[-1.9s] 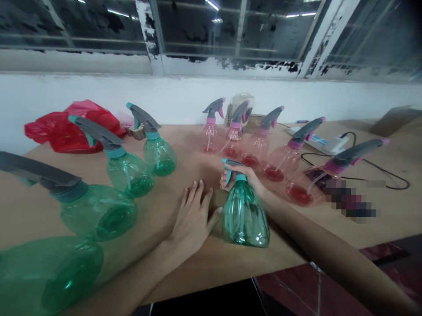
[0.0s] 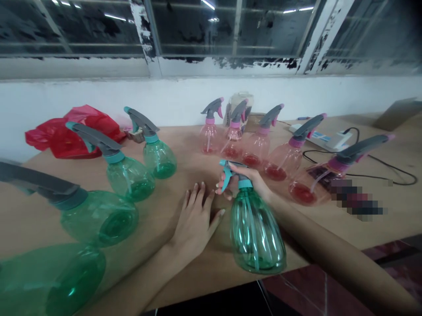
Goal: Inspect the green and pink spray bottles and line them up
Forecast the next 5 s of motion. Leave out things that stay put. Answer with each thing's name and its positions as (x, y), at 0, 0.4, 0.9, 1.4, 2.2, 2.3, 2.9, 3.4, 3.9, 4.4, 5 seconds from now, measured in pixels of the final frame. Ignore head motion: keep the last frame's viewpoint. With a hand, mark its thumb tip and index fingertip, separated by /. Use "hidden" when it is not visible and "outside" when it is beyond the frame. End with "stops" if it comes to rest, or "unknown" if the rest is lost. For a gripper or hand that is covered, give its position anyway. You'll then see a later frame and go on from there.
green spray bottle: (253, 219) (247, 211) (251, 219) (243, 207) (211, 158) (203, 152) (185, 140) stops
pink spray bottle: (210, 131) (210, 131) (210, 131) (210, 131) (210, 131) (210, 131) (210, 131) (210, 131) (203, 131) (203, 89) (209, 207)
left hand: (223, 212)/(214, 192) (223, 214)/(216, 194) (224, 210)/(221, 199) (252, 247)/(236, 193) (212, 201)/(199, 192) (218, 207)/(207, 199) (224, 213)/(215, 202) (227, 215)/(217, 200) (228, 219)/(219, 201) (225, 213)/(219, 202) (212, 205)/(199, 175)
right hand: (229, 166)/(226, 178) (232, 159)/(222, 170) (231, 162)/(229, 175) (232, 149)/(215, 153) (199, 175)/(210, 151) (189, 166)/(204, 142) (171, 149)/(189, 130) (206, 130)/(216, 121) (203, 129)/(209, 126) (201, 97)/(212, 90) (205, 226)/(207, 191)

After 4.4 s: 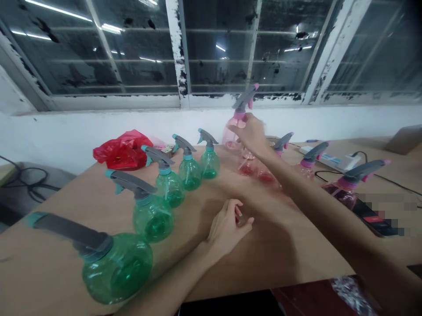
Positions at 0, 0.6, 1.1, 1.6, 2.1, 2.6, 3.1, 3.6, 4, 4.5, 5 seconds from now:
pink spray bottle: (236, 123) (249, 203) (247, 232) (245, 241) (245, 245) (243, 243) (245, 248) (239, 245) stops
left hand: (250, 219)/(243, 209) (244, 206)/(231, 184) (225, 195)/(230, 189) (228, 195)/(236, 193) (231, 192)/(237, 202) (227, 190)/(240, 196) (230, 193)/(238, 205) (226, 190)/(240, 198) (228, 190)/(233, 201) (224, 188)/(237, 195) (226, 189)/(236, 197)
right hand: (230, 126)/(237, 121) (241, 221)/(238, 197) (227, 233)/(226, 204) (247, 189)/(246, 191) (244, 193)/(243, 191) (244, 198)/(242, 186) stops

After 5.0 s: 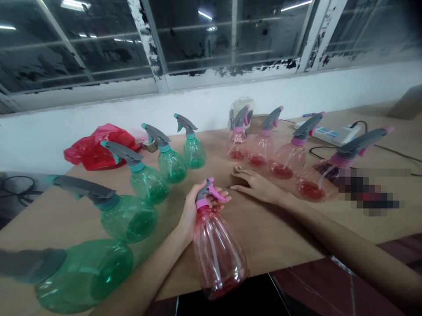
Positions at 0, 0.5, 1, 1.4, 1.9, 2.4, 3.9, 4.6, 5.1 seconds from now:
pink spray bottle: (216, 241) (217, 239) (215, 243) (214, 228) (213, 215) (226, 192) (213, 141) stops
pink spray bottle: (237, 138) (237, 138) (237, 138) (237, 138) (237, 138) (237, 138) (237, 138) (238, 141) (248, 143)
left hand: (207, 182)/(218, 189) (204, 181)/(219, 186) (205, 181)/(217, 188) (195, 177)/(204, 179) (190, 175)/(200, 177) (210, 186)/(210, 171) (223, 199)/(217, 191) stops
right hand: (233, 189)/(230, 175) (232, 189)/(230, 175) (233, 189)/(231, 175) (235, 185)/(231, 177) (210, 268)/(216, 201) (228, 224)/(233, 180) (224, 144)/(240, 140) (237, 133)/(245, 132) (247, 134)/(255, 130)

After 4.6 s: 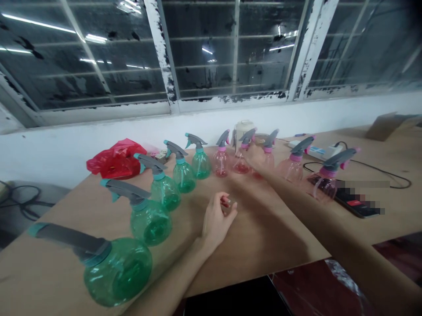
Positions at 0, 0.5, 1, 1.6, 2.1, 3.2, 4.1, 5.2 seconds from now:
pink spray bottle: (243, 155) (252, 157) (244, 156) (234, 204) (234, 206) (231, 204) (233, 205) (241, 210)
pink spray bottle: (292, 166) (292, 166) (292, 166) (292, 166) (292, 166) (292, 166) (304, 169) (304, 172)
pink spray bottle: (326, 183) (326, 183) (326, 183) (326, 183) (326, 183) (356, 194) (349, 196) (349, 196)
left hand: (233, 206)/(229, 199) (234, 206)/(230, 199) (229, 198)/(225, 195) (234, 201)/(230, 186) (235, 203)/(232, 194) (232, 201)/(229, 191) (233, 203)/(231, 194) (232, 188)/(228, 181)
right hand: (241, 148)/(249, 148) (250, 149)/(256, 147) (244, 151)/(247, 146) (232, 207)/(231, 199) (339, 210)/(352, 204) (345, 196)/(350, 182) (303, 164)/(306, 160) (238, 240)/(241, 208)

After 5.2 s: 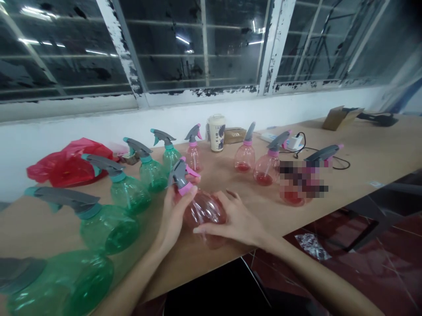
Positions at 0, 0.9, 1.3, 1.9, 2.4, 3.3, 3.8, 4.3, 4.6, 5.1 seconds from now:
pink spray bottle: (201, 208) (195, 230) (194, 233) (196, 230) (194, 231) (194, 227) (192, 229) (196, 231) stops
left hand: (193, 187)/(193, 179) (190, 186)/(198, 186) (190, 183)/(199, 191) (186, 182)/(199, 187) (186, 183)/(198, 189) (184, 183)/(198, 187) (184, 182)/(197, 189) (184, 184)/(198, 190) (186, 186)/(193, 195) (186, 185)/(201, 191)
right hand: (197, 238)/(206, 205) (208, 180)/(206, 178) (205, 188)/(207, 179) (209, 187)/(208, 179) stops

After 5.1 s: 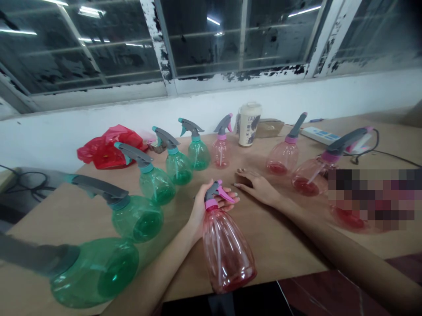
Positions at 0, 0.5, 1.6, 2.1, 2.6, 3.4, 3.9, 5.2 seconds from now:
pink spray bottle: (225, 240) (226, 244) (230, 235) (255, 165) (245, 150) stops
pink spray bottle: (285, 150) (285, 150) (285, 150) (285, 150) (285, 150) (281, 153) (279, 155) (213, 206)
left hand: (212, 181)/(228, 190) (215, 183)/(224, 193) (212, 186)/(216, 179) (243, 212)/(232, 187) (244, 215)/(235, 191) (246, 216)/(238, 195) (243, 212)/(239, 196) (221, 186)/(219, 175)
right hand: (236, 186)/(235, 174) (236, 186)/(234, 175) (239, 271)/(237, 207) (246, 186)/(262, 162) (236, 170)/(254, 152) unknown

